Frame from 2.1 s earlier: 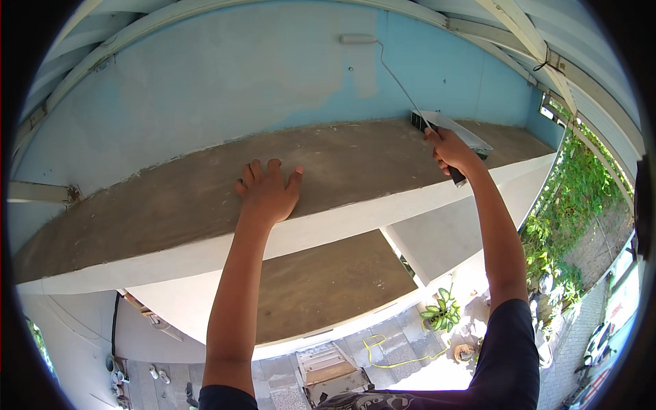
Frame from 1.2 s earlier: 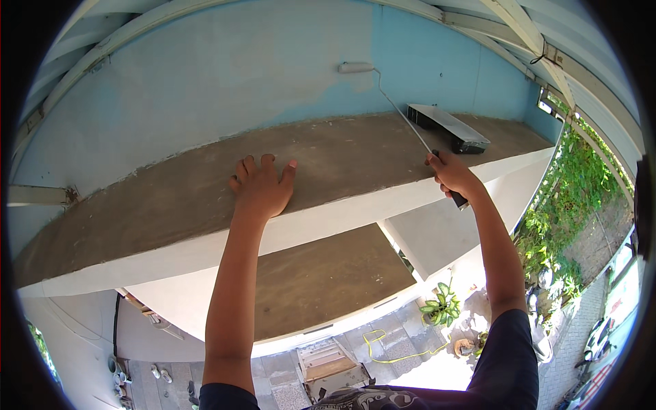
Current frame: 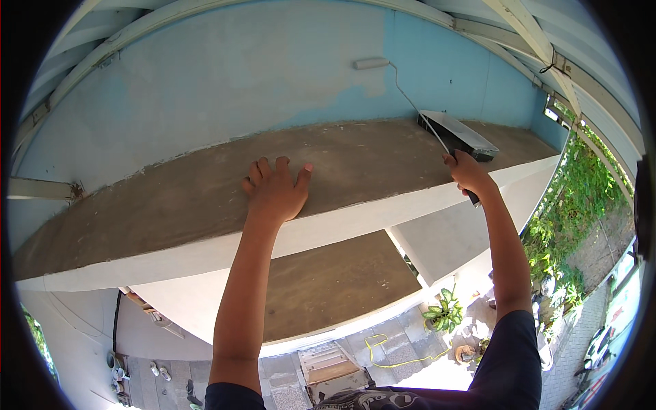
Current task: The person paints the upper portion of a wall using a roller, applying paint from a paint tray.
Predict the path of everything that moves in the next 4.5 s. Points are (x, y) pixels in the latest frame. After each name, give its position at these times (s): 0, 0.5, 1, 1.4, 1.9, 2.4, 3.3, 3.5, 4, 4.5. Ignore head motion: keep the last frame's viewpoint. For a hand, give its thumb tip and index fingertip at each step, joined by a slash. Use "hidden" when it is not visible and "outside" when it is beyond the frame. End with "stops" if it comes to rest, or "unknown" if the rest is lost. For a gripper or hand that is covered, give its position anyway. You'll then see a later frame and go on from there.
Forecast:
long-handled mini paint roller: (423, 119) (426, 122) (424, 127) (413, 129) (411, 112) (418, 122) (416, 80) (422, 78) (438, 81) (439, 112)
right hand: (445, 152)/(450, 163) (446, 156)/(452, 168) (444, 161)/(447, 173) (435, 162)/(438, 176) (430, 145)/(432, 158) (444, 155)/(450, 169) (465, 101)/(474, 98) (470, 96)/(477, 92) (480, 100)/(486, 96) (472, 136)/(481, 141)

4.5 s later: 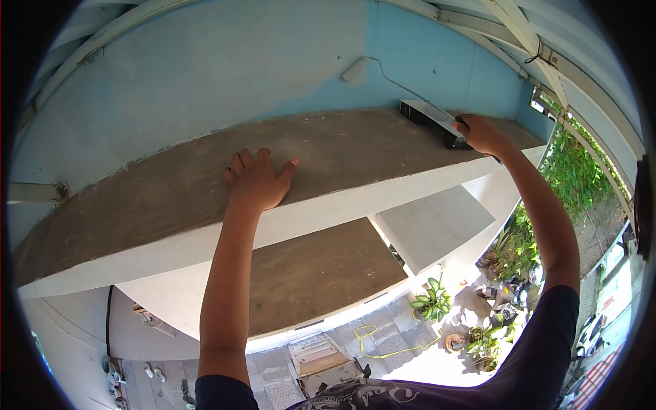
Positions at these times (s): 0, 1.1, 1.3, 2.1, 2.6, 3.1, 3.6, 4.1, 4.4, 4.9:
long-handled mini paint roller: (422, 99) (386, 118) (386, 126) (369, 133) (382, 126) (387, 119) (362, 108) (380, 99) (382, 90) (368, 66)
right hand: (456, 123)/(466, 128) (397, 148)/(391, 151) (400, 159)/(393, 162) (382, 162)/(374, 167) (396, 156)/(392, 162) (402, 144)/(402, 156) (383, 141)/(386, 153) (398, 134)/(406, 145) (399, 122)/(408, 133) (386, 103)/(396, 115)

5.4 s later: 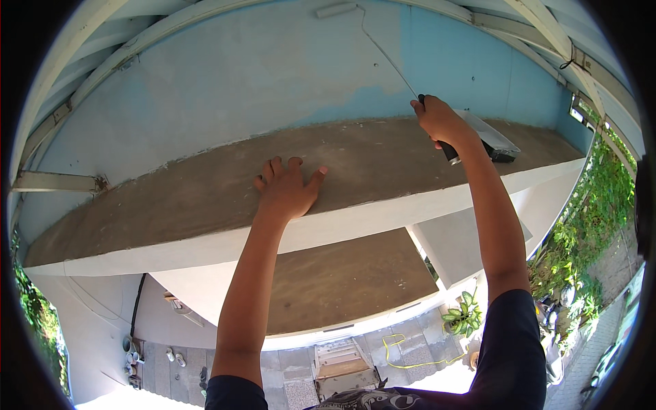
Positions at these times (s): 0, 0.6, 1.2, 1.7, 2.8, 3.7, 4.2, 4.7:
long-handled mini paint roller: (398, 72) (425, 110) (412, 91) (417, 128) (411, 115) (388, 134) (324, 156) (209, 143)
right hand: (416, 107)/(427, 121) (448, 155)/(446, 130) (435, 138)/(433, 111) (438, 162)/(432, 141) (434, 145)/(429, 126) (385, 172)/(381, 153) (308, 200)/(311, 183) (383, 169)/(382, 160)

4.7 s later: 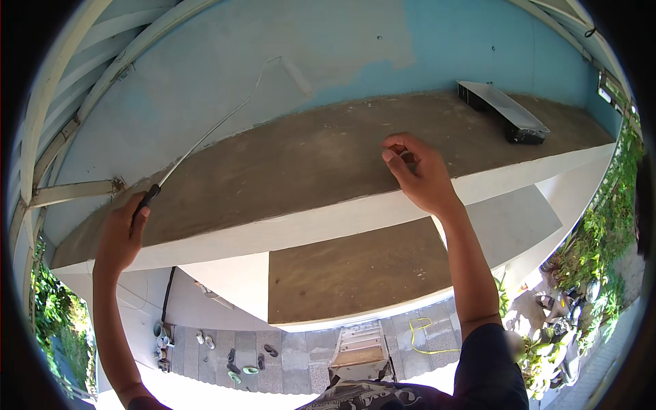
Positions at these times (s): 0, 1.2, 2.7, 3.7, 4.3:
long-handled mini paint roller: (202, 140) (199, 135) (179, 160) (213, 152) (368, 60)
left hand: (146, 208)/(148, 198) (155, 184)/(150, 179) (146, 217)/(141, 214) (182, 213)/(174, 210) (357, 103)/(341, 101)
right hand: (388, 155)/(387, 145) (372, 161)/(381, 151) (379, 153)/(387, 149) (389, 150)/(390, 149) (390, 122)/(390, 126)

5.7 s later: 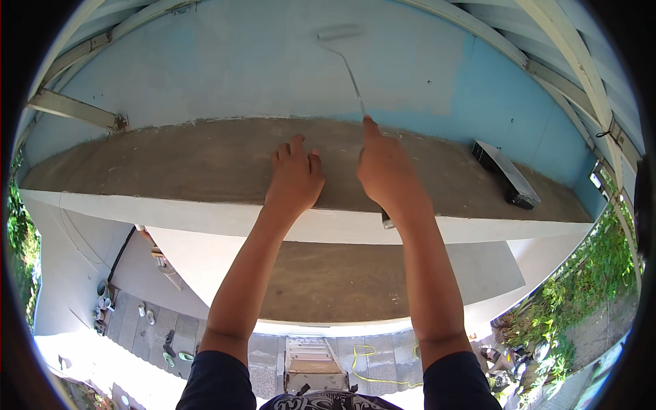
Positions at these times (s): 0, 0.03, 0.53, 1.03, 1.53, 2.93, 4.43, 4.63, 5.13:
long-handled mini paint roller: (363, 109) (366, 122) (348, 88) (346, 75) (353, 127) (306, 79) (396, 126) (431, 130) (295, 87)
left hand: (316, 154)/(304, 139) (314, 154)/(302, 138) (312, 152)/(298, 133) (311, 145)/(293, 128) (313, 142)/(303, 167) (286, 134)/(286, 159) (268, 132)/(273, 149) (273, 132)/(280, 152) (275, 133)/(285, 149)
right hand: (371, 146)/(373, 119) (376, 161)/(377, 133) (349, 136)/(358, 109) (347, 120)/(355, 96) (358, 163)/(366, 138) (309, 123)/(320, 96) (434, 167)/(422, 144) (468, 163)/(454, 142) (339, 104)/(322, 93)

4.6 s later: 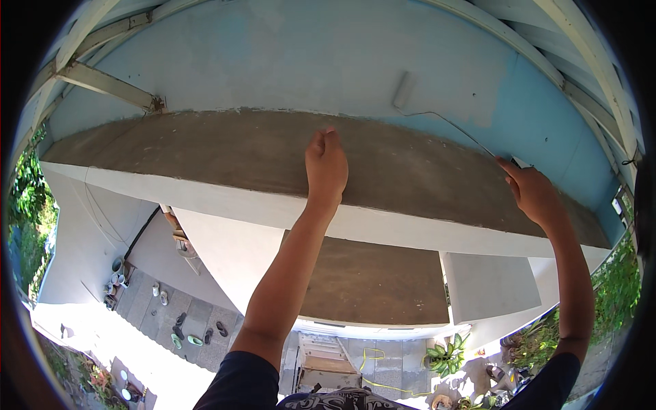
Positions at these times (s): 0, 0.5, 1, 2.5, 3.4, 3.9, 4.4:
long-handled mini paint roller: (478, 143) (354, 87) (402, 110) (347, 60) (353, 79) (252, 69) (266, 65)
left hand: (331, 128)/(337, 148) (334, 130)/(342, 146) (342, 133)/(346, 152) (339, 135)/(347, 146) (364, 146)/(362, 159) (374, 151)/(367, 157) (371, 148)/(367, 159)
right hand: (509, 178)/(498, 157) (397, 109)/(380, 96) (444, 138)/(425, 119) (380, 75)/(363, 63) (399, 108)/(376, 86) (286, 88)/(272, 78) (290, 72)/(284, 65)

